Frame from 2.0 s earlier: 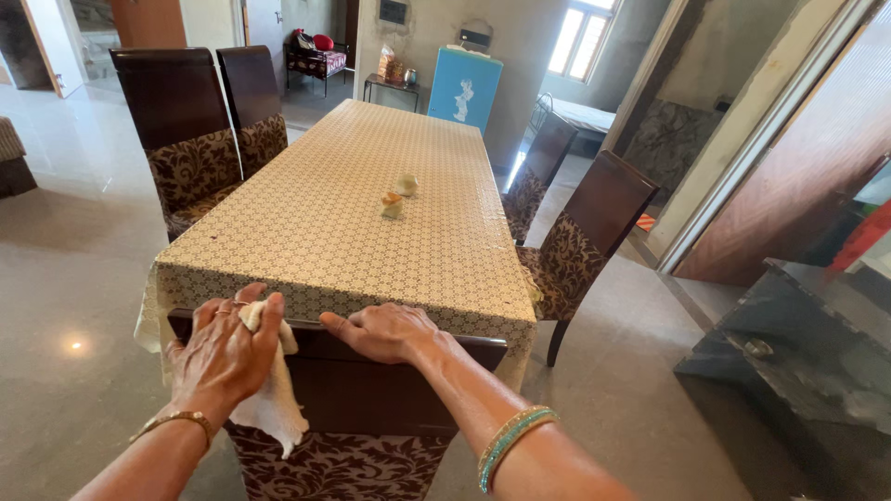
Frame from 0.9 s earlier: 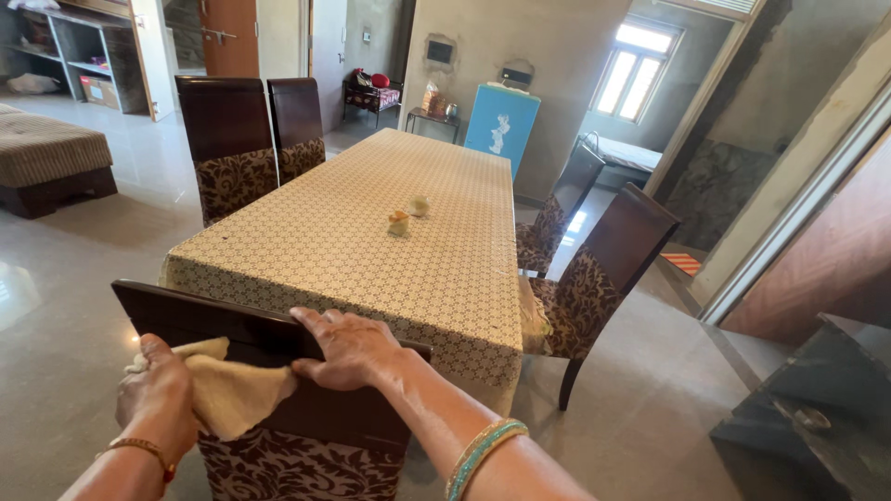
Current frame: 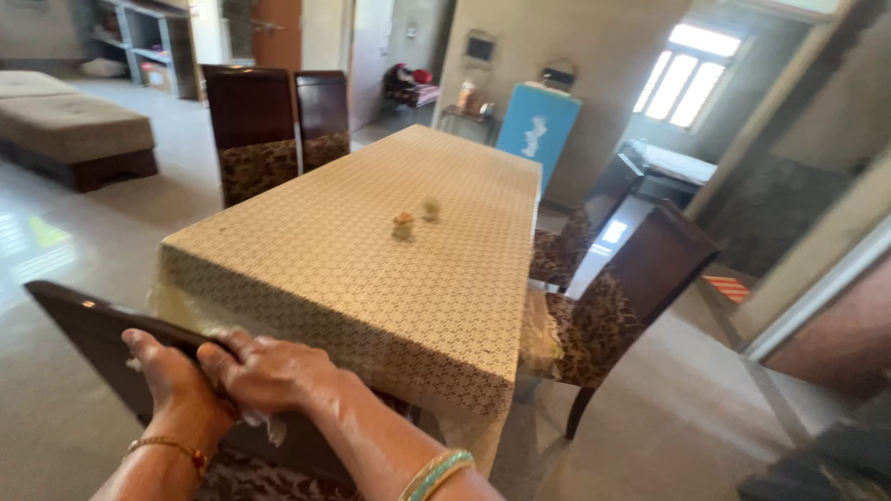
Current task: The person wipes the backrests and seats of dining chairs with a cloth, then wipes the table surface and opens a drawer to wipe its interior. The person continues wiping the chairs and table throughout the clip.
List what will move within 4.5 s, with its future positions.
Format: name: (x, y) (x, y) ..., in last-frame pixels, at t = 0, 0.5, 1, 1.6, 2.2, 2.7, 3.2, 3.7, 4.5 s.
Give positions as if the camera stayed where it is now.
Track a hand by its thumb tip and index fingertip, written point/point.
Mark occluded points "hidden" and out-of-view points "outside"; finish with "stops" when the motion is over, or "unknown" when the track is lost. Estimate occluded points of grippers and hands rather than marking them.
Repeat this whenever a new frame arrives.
cream wiping cloth: (244, 411) (177, 376) (160, 366) (224, 379) (204, 355) (166, 348) (134, 328) (186, 343) (179, 322)
dark wooden dining chair with floral upholstery: (244, 445) (277, 465) (283, 457) (336, 459) (357, 468) (366, 429) (366, 388) (352, 375) (325, 400)
left hand: (145, 335)/(211, 334) (205, 365)/(221, 359) (184, 356)/(206, 360) (278, 367)/(285, 365) (195, 363)/(256, 355) (189, 328)/(223, 341) (174, 315)/(135, 339) (245, 339)/(258, 351) (238, 335)/(200, 302)
right hand: (208, 355)/(229, 342) (205, 356)/(207, 327) (200, 349)/(212, 338) (264, 295)/(245, 304) (278, 331)/(257, 346) (270, 356)/(278, 341) (272, 341)/(277, 354) (257, 321)/(264, 344) (252, 311)/(230, 325)

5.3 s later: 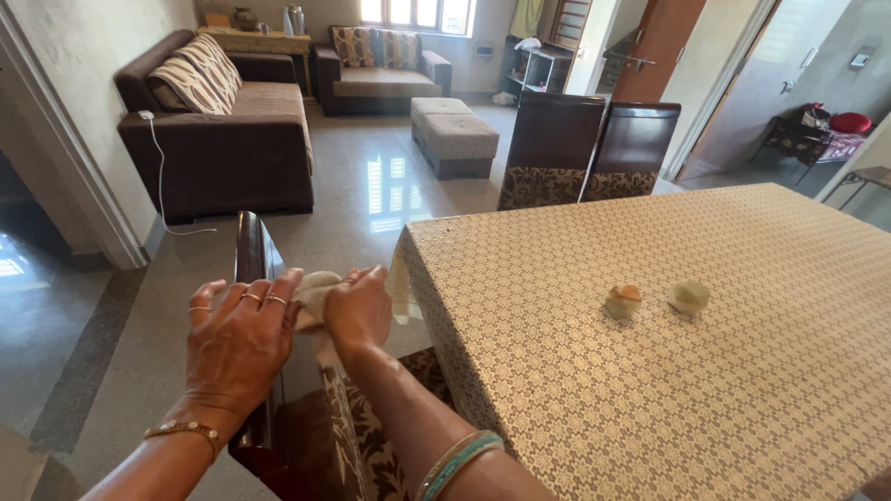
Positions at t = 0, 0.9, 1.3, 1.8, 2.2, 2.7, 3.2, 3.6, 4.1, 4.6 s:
cream wiping cloth: (315, 299) (303, 310) (291, 302) (267, 261) (281, 278) (289, 327) (295, 330) (318, 372) (294, 339) (279, 278)
dark wooden dining chair with floral upholstery: (327, 411) (319, 436) (318, 438) (302, 432) (293, 437) (307, 449) (335, 435) (358, 432) (340, 426) (326, 413)
left hand: (294, 303)/(292, 275) (273, 316)/(250, 280) (262, 292)/(251, 269) (256, 290)/(240, 258) (252, 285)/(237, 253) (252, 283)/(246, 272) (262, 312)/(237, 281) (261, 324)/(229, 305) (256, 339)/(220, 294) (256, 305)/(217, 272)
right hand: (352, 272)/(352, 283) (286, 326)/(282, 337) (283, 310)/(270, 322) (271, 276)/(273, 274) (277, 310)/(285, 293) (283, 367)/(289, 349) (278, 355)/(262, 350) (310, 406)/(315, 404) (295, 351)/(278, 363) (279, 292)/(261, 297)

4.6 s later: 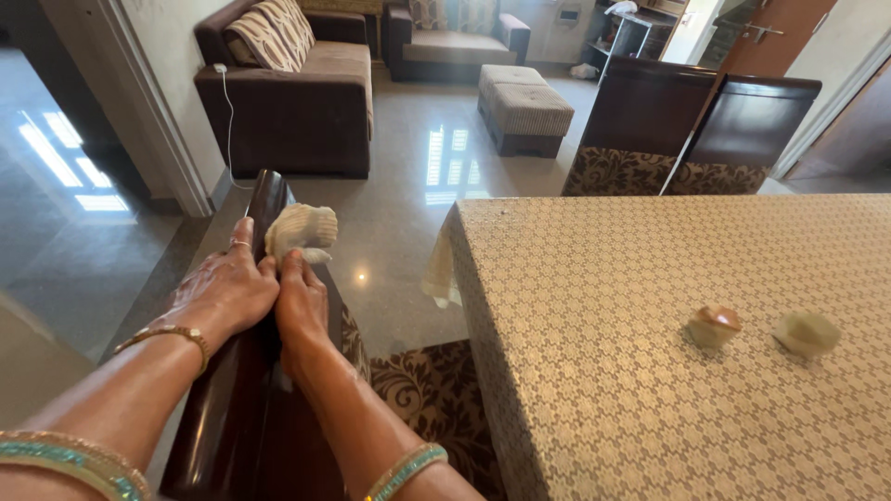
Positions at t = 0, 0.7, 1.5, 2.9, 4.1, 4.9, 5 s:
cream wiping cloth: (301, 232) (321, 220) (346, 353) outside (231, 310) (249, 221) (256, 222)
dark wooden dining chair with floral upholstery: (334, 390) (323, 348) (324, 410) outside (318, 429) (316, 411) (305, 421)
left hand: (273, 260)/(239, 217) (291, 259)/(274, 194) (261, 292)/(265, 232) outside/(35, 454) (266, 312)/(299, 330) (266, 210)/(290, 229) (282, 218)/(294, 234)
right hand: (297, 248)/(282, 250) (316, 238)/(306, 243) (329, 362)/(330, 365) outside (219, 323)/(289, 303) (220, 322)/(273, 323) (223, 340)/(268, 329)

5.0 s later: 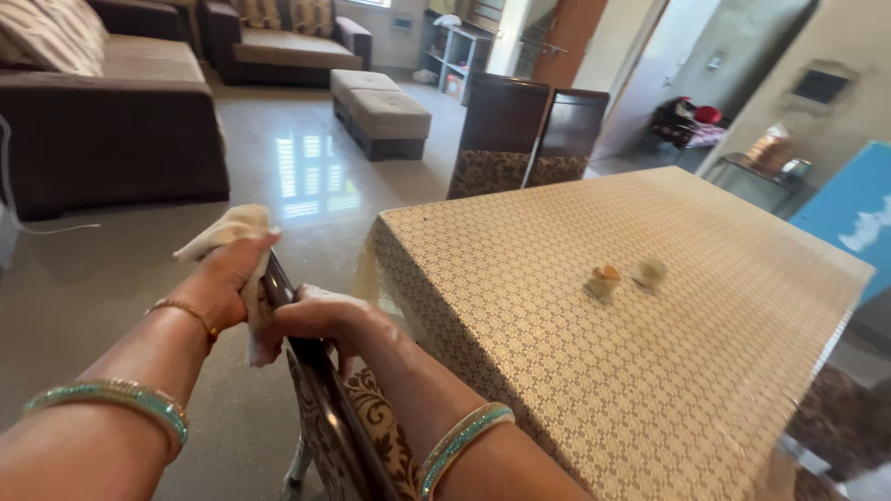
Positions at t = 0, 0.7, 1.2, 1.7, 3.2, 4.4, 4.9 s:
cream wiping cloth: (237, 237) (237, 258) (221, 284) (204, 304) (118, 287) (157, 192) (244, 196)
dark wooden dining chair with floral upholstery: (341, 417) (366, 467) outside outside outside (382, 431) (382, 431)
left hand: (271, 228)/(275, 246) (275, 285)/(219, 276) (258, 340)/(233, 316) (245, 363)/(245, 343) (149, 361)/(73, 284) (158, 202)/(188, 190) (254, 172)/(249, 202)
right hand: (261, 352)/(281, 341) (270, 434)/(291, 347) outside/(301, 390) outside/(275, 454) outside/(184, 447) (106, 195)/(225, 191) (263, 174)/(269, 173)

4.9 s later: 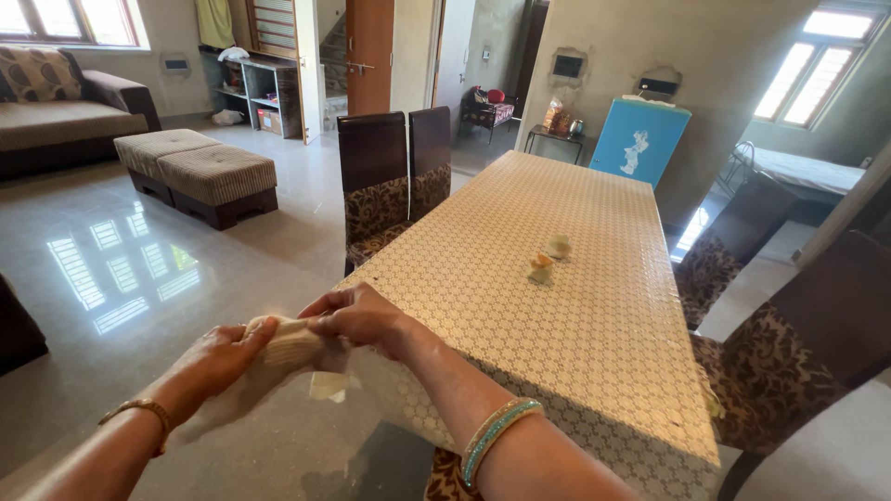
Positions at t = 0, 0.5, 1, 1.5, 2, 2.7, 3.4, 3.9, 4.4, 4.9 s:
cream wiping cloth: (278, 356) (268, 299) (300, 275) (350, 264) (373, 273) (374, 291) (363, 292) (365, 295) (366, 300) (358, 291)
cream lace tablecloth: (536, 264) (536, 264) (536, 264) (536, 264) (536, 264) (536, 264) (536, 264) (494, 267) (479, 251) (475, 239)
left hand: (272, 323)/(261, 356) (266, 259)/(263, 290) (289, 240)/(286, 260) (335, 259)/(326, 269) (355, 278)/(339, 288) (343, 281)/(337, 305) (335, 304)/(331, 326) (341, 310)/(337, 331) (333, 275)/(336, 284) (346, 282)/(336, 282)
right hand: (314, 325)/(305, 319) (275, 265)/(287, 283) (306, 253)/(313, 259) (364, 218)/(366, 230) (385, 241)/(383, 251) (383, 264)/(379, 270) (365, 271)/(367, 279) (340, 276)/(370, 274) (355, 275)/(369, 276) (334, 262)/(354, 277)

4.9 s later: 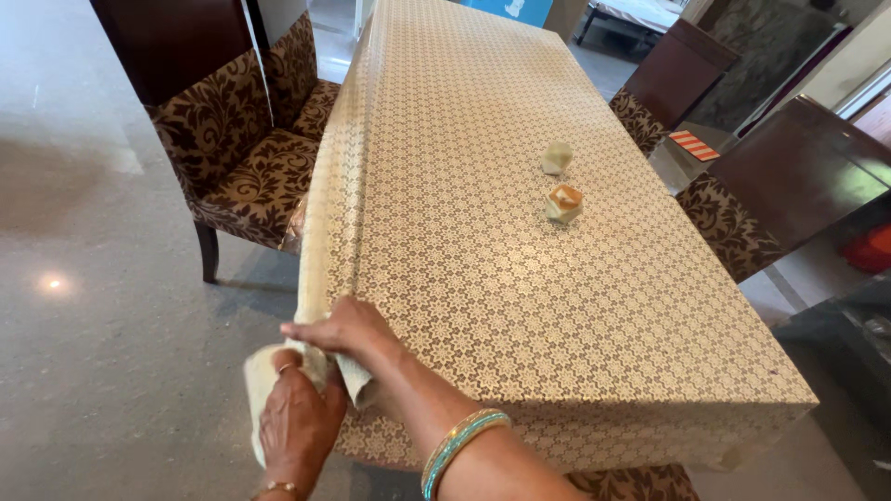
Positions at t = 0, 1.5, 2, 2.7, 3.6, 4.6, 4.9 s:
cream wiping cloth: (355, 369) (428, 336) (401, 306) (394, 303) (380, 297) (375, 297) (370, 295)
cream lace tablecloth: (487, 195) (534, 221) stops
left hand: (330, 366)/(299, 366) (392, 382)/(352, 319) (312, 332)/(292, 322) (306, 301)/(317, 320) (307, 277)/(321, 320) (210, 268)/(247, 282) (204, 251)/(249, 279)
right hand: (282, 332)/(326, 337) (382, 294)/(373, 285) (333, 313)/(338, 272) (331, 282)/(327, 256) (321, 265)/(325, 245) (310, 270)/(311, 251) (316, 271)/(314, 250)

